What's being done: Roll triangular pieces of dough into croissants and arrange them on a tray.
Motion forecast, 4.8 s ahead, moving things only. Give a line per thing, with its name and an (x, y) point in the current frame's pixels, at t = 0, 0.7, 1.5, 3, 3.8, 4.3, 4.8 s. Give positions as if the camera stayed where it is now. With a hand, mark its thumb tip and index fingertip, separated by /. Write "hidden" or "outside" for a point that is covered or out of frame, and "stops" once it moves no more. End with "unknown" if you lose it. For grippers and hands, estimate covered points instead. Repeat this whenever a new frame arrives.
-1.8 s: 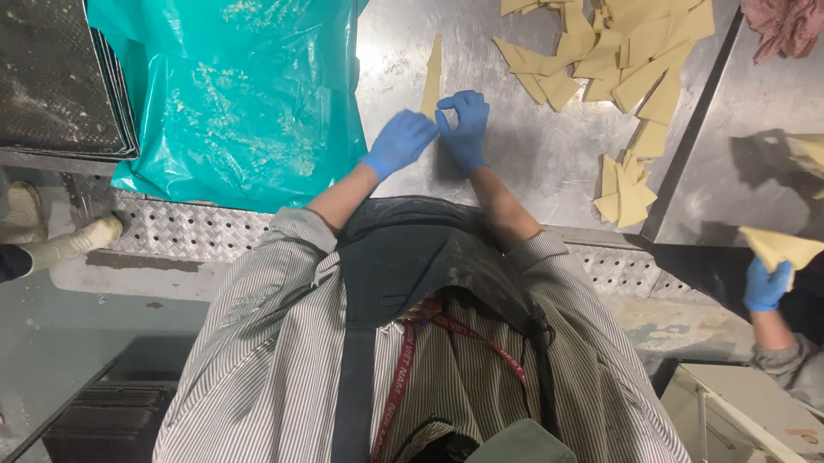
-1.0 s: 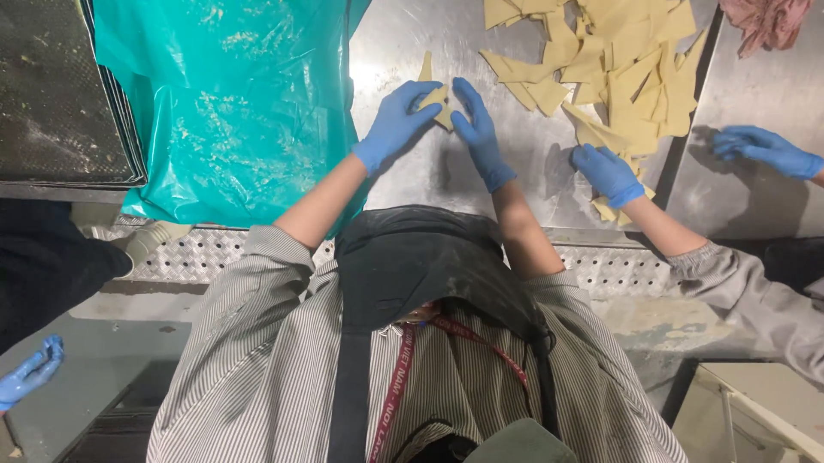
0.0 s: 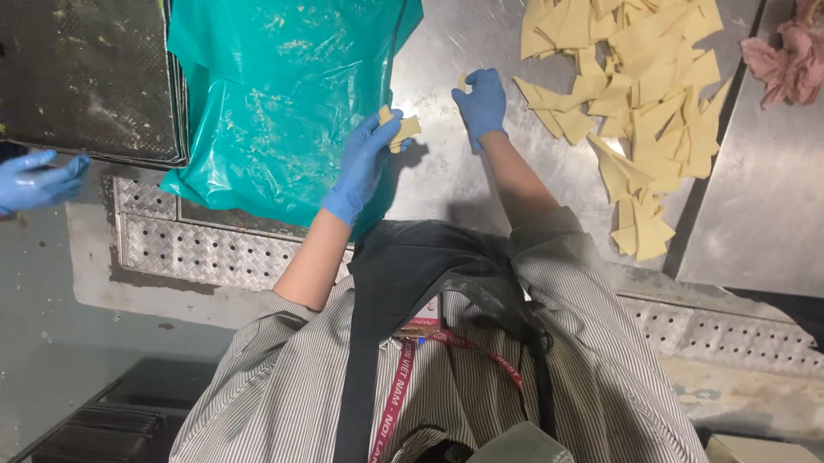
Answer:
pale dough triangle for a croissant: (400, 129) (402, 133) (404, 155) (441, 174) (450, 169) (453, 159) (452, 139)
left hand: (396, 121)/(403, 112) (400, 144)/(404, 107) (418, 161)/(414, 115) (441, 171)/(449, 133) (447, 170)/(449, 126) (449, 170)/(450, 125) (448, 149)/(447, 110)
right hand: (453, 92)/(462, 82) (450, 112)/(458, 103) (437, 157)/(443, 119) (463, 176)/(458, 157) (476, 168)/(485, 137) (475, 165)/(485, 145) (473, 151)/(482, 135)

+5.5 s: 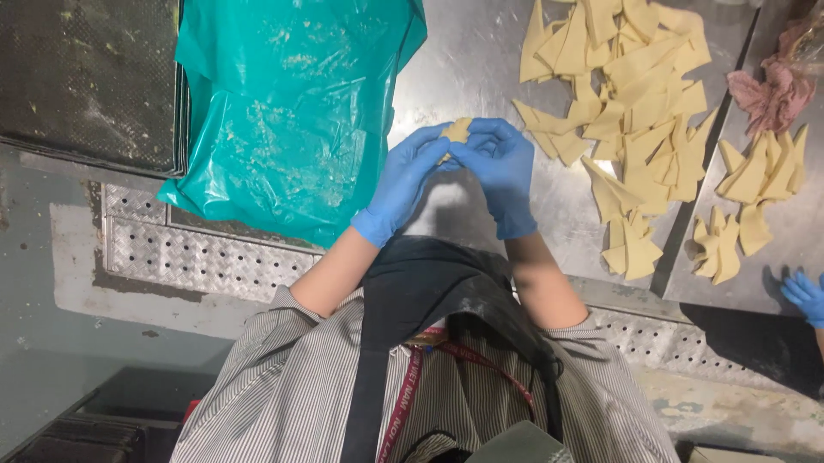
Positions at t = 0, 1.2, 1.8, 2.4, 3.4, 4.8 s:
pale dough triangle for a croissant: (456, 132) outside stops
pale dough triangle for a croissant: (541, 121) (549, 135) (510, 182) (486, 183) (479, 185) (488, 152)
left hand: (433, 137)/(447, 122) (437, 119)/(437, 100) (494, 187)/(491, 181) (442, 202)/(447, 197) (460, 201)/(438, 214) (466, 174)/(462, 168)
right hand: (455, 150)/(463, 127) (561, 146)/(562, 126) (497, 164)/(500, 161) (487, 135)/(490, 128) (464, 111)/(463, 106) (475, 174)/(482, 170)

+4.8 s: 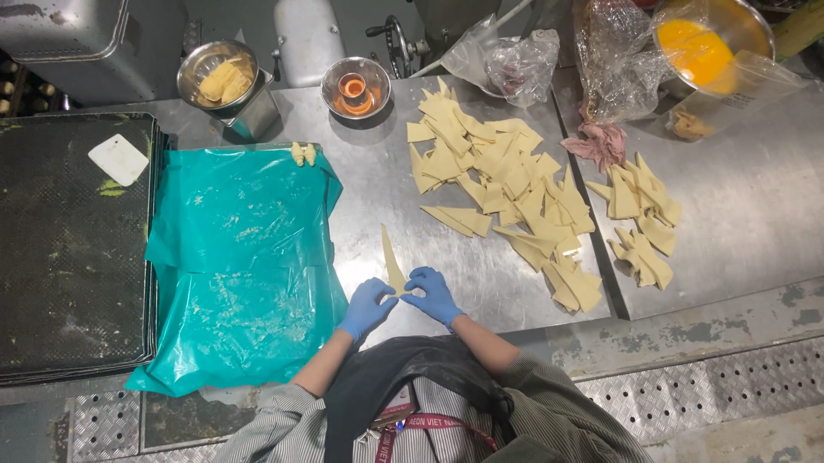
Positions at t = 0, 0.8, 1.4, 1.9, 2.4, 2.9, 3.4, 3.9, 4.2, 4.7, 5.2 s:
pale dough triangle for a croissant: (394, 270) (392, 269) (392, 275) (392, 278) (392, 273) (402, 268) (399, 252) (391, 246) (383, 242) (375, 242) (300, 197)
left hand: (395, 298)/(391, 295) (396, 305)/(392, 303) (399, 307)/(396, 305) (398, 313)/(397, 304) (405, 307)/(405, 289) (403, 274)/(410, 268) (407, 271)/(410, 252) (400, 269)/(401, 249) (397, 267)/(395, 248) (380, 263)/(383, 246) (308, 216)/(303, 212)
right hand: (403, 296)/(408, 291) (402, 304)/(409, 297) (405, 307)/(410, 301) (406, 305)/(408, 300) (423, 283)/(420, 277) (421, 279)/(417, 287) (424, 270)/(424, 267) (417, 265)/(417, 259) (411, 264)/(410, 260) (403, 266)/(403, 260) (406, 260)/(410, 266)

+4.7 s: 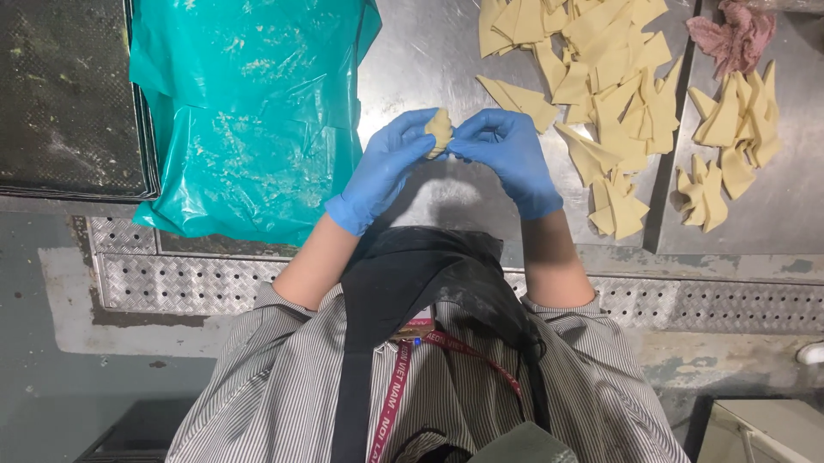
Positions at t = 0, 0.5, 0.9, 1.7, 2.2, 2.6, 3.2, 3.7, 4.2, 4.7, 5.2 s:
pale dough triangle for a croissant: (438, 131) outside outside outside stops
pale dough triangle for a croissant: (527, 103) (527, 103) (527, 103) (527, 120) (515, 177) (476, 175) (460, 172) (458, 176) (458, 170) (463, 150) (464, 149)
left hand: (428, 139)/(435, 110) (331, 21)/(324, 11) outside (418, 140)/(421, 131) (494, 184)/(502, 178) (462, 190)/(462, 192) (451, 187)/(449, 189) (461, 186)/(459, 189) (467, 182)/(441, 189) (460, 182)/(461, 172) (465, 173)/(457, 167)
right hand: (455, 145)/(456, 136) (458, 130)/(461, 140) (479, 149)/(467, 157) (528, 139)/(534, 127) (500, 148)/(498, 144) (469, 134)/(469, 132) (448, 121)/(443, 116) (457, 118)/(454, 105) (457, 103)/(452, 95) (468, 183)/(466, 170) (466, 172)/(468, 165)

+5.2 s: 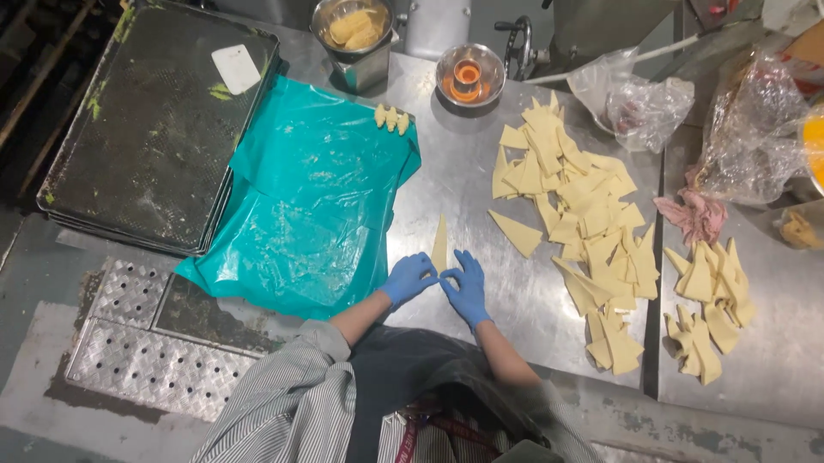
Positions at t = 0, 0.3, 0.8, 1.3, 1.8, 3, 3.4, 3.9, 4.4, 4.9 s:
pale dough triangle for a croissant: (439, 250) (439, 259) (434, 269) (434, 270) (435, 266) (432, 266) (443, 268) (453, 260) (449, 251) (455, 248)
left hand: (439, 279)/(432, 274) (437, 291)/(431, 289) (424, 291)/(422, 288) (425, 303)/(427, 299) (430, 297)/(428, 292) (432, 296)/(436, 284) (442, 271)/(444, 264) (449, 266)/(452, 253) (453, 263)/(451, 247) (456, 259)/(456, 245)
right hand: (440, 279)/(442, 274) (437, 296)/(439, 289) (437, 296)/(440, 291) (435, 302)/(439, 299) (432, 294)/(440, 296) (463, 275)/(455, 272) (461, 268)/(449, 265) (469, 272)/(469, 270) (467, 264)/(471, 258) (462, 260)/(468, 252)

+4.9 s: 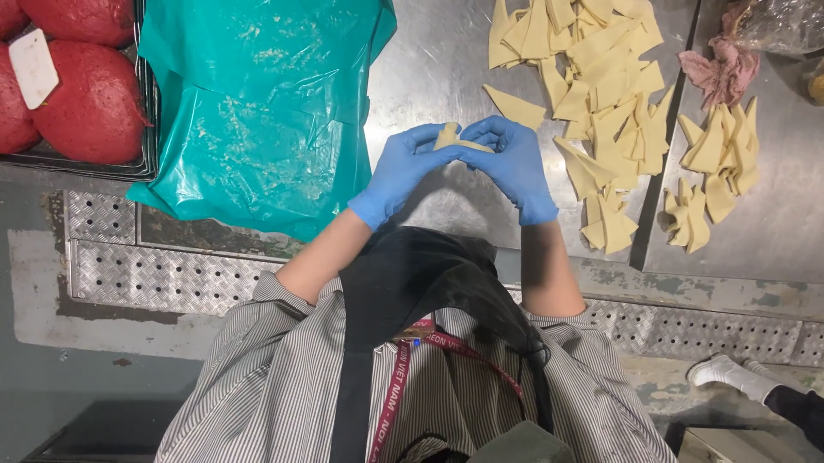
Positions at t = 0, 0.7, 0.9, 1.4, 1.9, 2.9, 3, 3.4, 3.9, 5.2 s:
pale dough triangle for a croissant: (449, 139) (441, 135) (439, 130) (437, 136) (358, 37) outside outside outside outside hidden
pale dough triangle: (518, 109) (518, 109) (518, 109) (518, 109) (518, 109) (511, 132) (512, 138) (488, 160) (477, 205) (437, 207)
pale dough triangle: hidden hidden hidden hidden hidden hidden hidden (495, 161) (528, 174) (528, 174)
left hand: (451, 150)/(452, 128) (446, 149)/(447, 124) (443, 148)/(445, 124) (430, 142)/(438, 124) (358, 43)/(368, 44) (389, 119)/(392, 110) (402, 136)/(403, 127) (471, 159)/(471, 156) (458, 190)/(463, 184) (429, 231)/(429, 230)
right hand: (459, 150)/(466, 138) (459, 150)/(466, 138) (459, 146)/(461, 136) (457, 145)/(458, 135) (467, 126)/(476, 132) (506, 153)/(518, 132) (504, 157)/(515, 146) (502, 155)/(497, 152) (482, 171)/(454, 172) (432, 152)/(425, 154)

